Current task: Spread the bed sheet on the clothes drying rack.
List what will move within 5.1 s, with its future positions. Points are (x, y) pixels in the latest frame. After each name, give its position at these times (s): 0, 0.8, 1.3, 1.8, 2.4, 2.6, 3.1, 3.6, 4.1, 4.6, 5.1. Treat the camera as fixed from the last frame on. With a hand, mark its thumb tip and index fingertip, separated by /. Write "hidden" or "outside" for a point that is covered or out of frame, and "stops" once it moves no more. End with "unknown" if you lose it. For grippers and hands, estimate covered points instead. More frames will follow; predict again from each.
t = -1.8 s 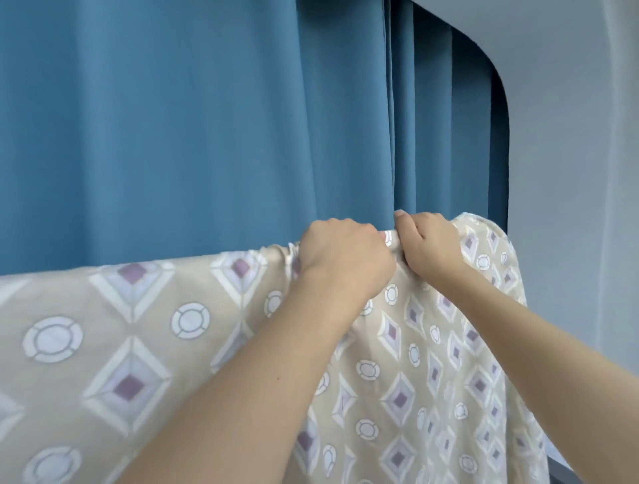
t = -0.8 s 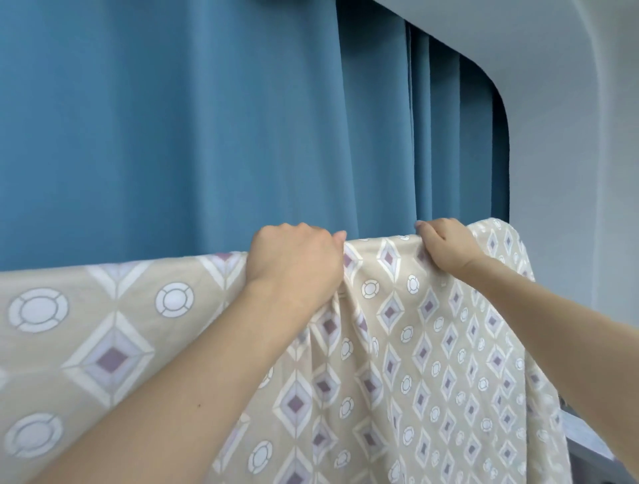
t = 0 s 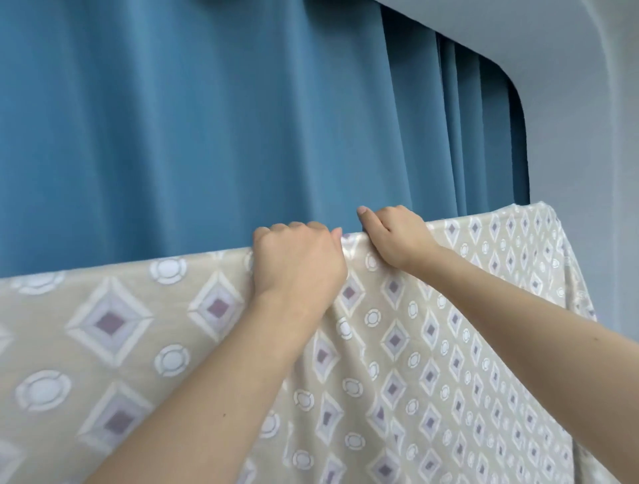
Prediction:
beige diamond-patterned bed sheet: (319, 364) outside outside outside outside outside hidden hidden hidden hidden hidden
left hand: (334, 222)/(309, 239) outside outside unknown
right hand: (361, 204)/(386, 237) (119, 227)/(175, 278) outside unknown

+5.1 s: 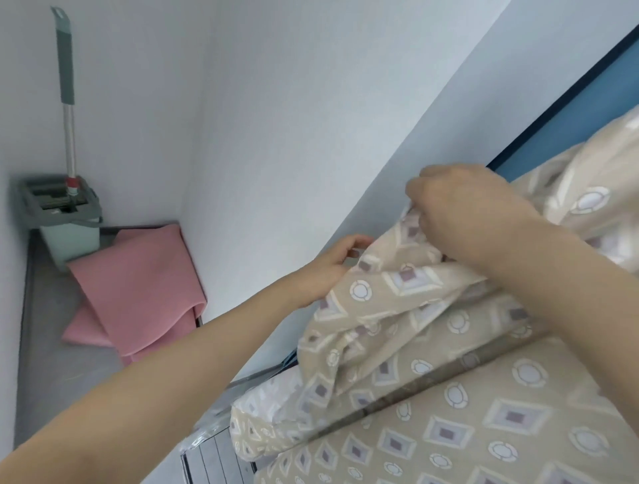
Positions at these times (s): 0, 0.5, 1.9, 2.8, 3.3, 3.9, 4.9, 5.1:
beige diamond-patterned bed sheet: (474, 344) (450, 297) (502, 343) (532, 316) (518, 334) (513, 380) (551, 365) (523, 349)
left hand: (370, 272)/(377, 250) (347, 148)/(338, 167) (280, 265)/(267, 258) (308, 174)/(323, 194) (312, 276)/(309, 265) (408, 374)/(390, 318) (315, 161)/(327, 171) (367, 209)/(329, 197)
right hand: (434, 205)/(436, 207) (492, 112)/(490, 75) (406, 332)/(412, 264) (455, 332)/(447, 324) (402, 342)/(398, 341) (403, 369)/(398, 330) (445, 397)/(438, 394) (430, 392)/(421, 388)

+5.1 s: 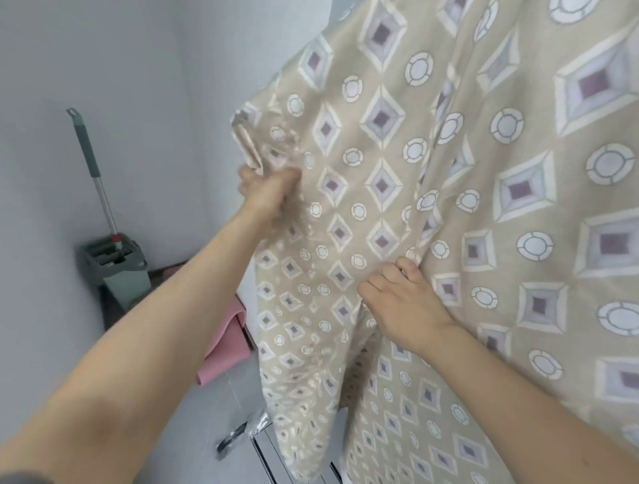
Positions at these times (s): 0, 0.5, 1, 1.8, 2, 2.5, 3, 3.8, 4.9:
beige diamond-patterned bed sheet: (449, 239) (435, 249) (508, 241) (613, 256) (579, 263) outside outside (607, 173) outside
left hand: (293, 168)/(268, 170) (237, 143)/(243, 145) (277, 138)/(267, 141) (415, 200)/(399, 222) (381, 221)/(367, 236) (392, 176)/(377, 193) outside outside outside
right hand: (385, 298)/(375, 296) (369, 291)/(357, 283) (407, 253)/(399, 214) (551, 232)/(613, 159) (510, 250)/(551, 180) outside outside outside outside

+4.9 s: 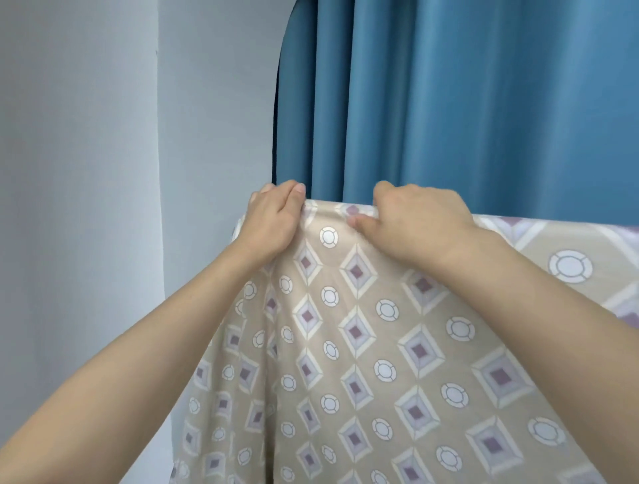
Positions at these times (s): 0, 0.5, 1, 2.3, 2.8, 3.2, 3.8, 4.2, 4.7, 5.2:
beige diamond-patterned bed sheet: (399, 354) (414, 361) (406, 379) (392, 424) (382, 401) (387, 386) (479, 457) outside outside outside
left hand: (296, 183)/(294, 209) (394, 197)/(372, 221) (403, 221)/(396, 217) (394, 256)/(410, 201) (370, 233)/(402, 227) (375, 253)/(393, 255) (545, 347)/(604, 288) outside unknown
right hand: (351, 203)/(391, 212) (437, 227)/(495, 228) (585, 234)/(603, 236) (506, 387)/(624, 335) (584, 245)/(627, 198) (633, 272)/outside outside unknown

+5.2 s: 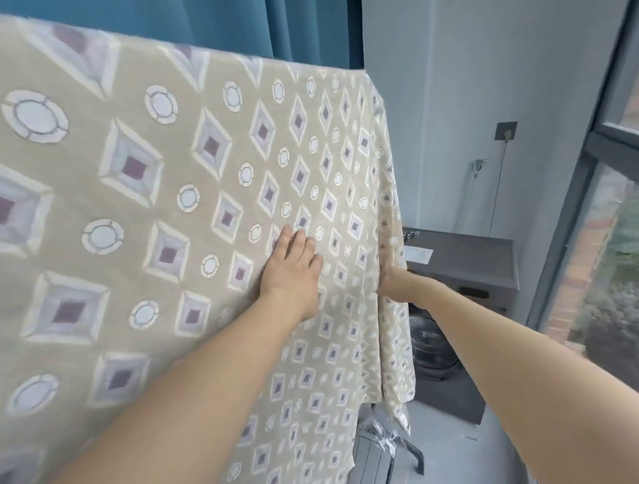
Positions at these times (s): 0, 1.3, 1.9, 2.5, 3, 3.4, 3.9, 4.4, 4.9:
beige diamond-patterned bed sheet: (220, 259) (302, 255) (302, 257) (298, 222) (296, 198) (272, 200) (250, 198) (211, 236) (202, 236)
left hand: (319, 284)/(320, 242) (364, 218)/(367, 210) (364, 246)/(366, 251) (363, 127)/(364, 98) (309, 69)/(305, 78) (280, 58)/(275, 69) (270, 45)/(255, 67) (207, 50)/(209, 67) (172, 29)/(177, 69)
right hand: (382, 292)/(383, 278) (379, 262)/(387, 267) (388, 282)/(396, 291) (387, 178)/(387, 167) (349, 59)/(352, 85) (324, 62)/(341, 70) (311, 60)/(329, 69) (291, 53)/(308, 71) (304, 47)/(277, 53)

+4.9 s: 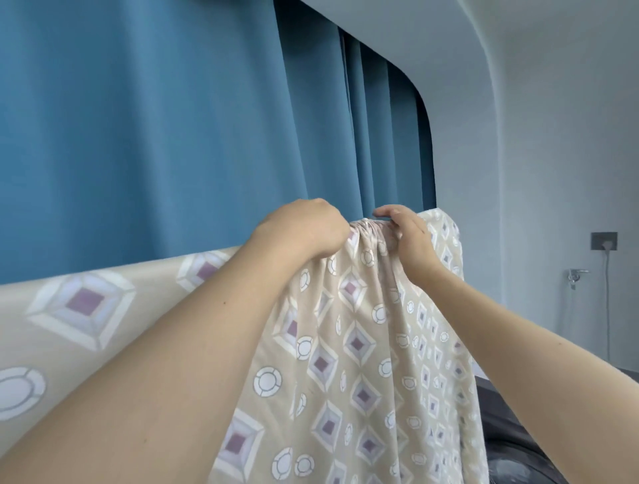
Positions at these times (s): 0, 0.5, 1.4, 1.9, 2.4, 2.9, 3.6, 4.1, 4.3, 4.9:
beige diamond-patterned bed sheet: (310, 354) (402, 315) (401, 299) (397, 301) (408, 301) (403, 290) (408, 296) (398, 300) (401, 298) (397, 303)
left hand: (317, 226)/(315, 245) (433, 217)/(427, 204) (408, 205)/(407, 198) (427, 202)/(418, 203) (432, 210)/(441, 211) (398, 212)/(388, 211) (427, 210)/(436, 210) (436, 201)/(426, 210) (425, 210)/(434, 213) (421, 208)/(418, 204)
right hand: (393, 215)/(373, 218) (481, 233)/(476, 230) (457, 206)/(452, 215) (431, 207)/(427, 213) (492, 287)/(488, 287) (442, 207)/(446, 217) (464, 239)/(465, 249) (458, 227)/(447, 233) (464, 213)/(461, 205) (450, 223)/(439, 232)

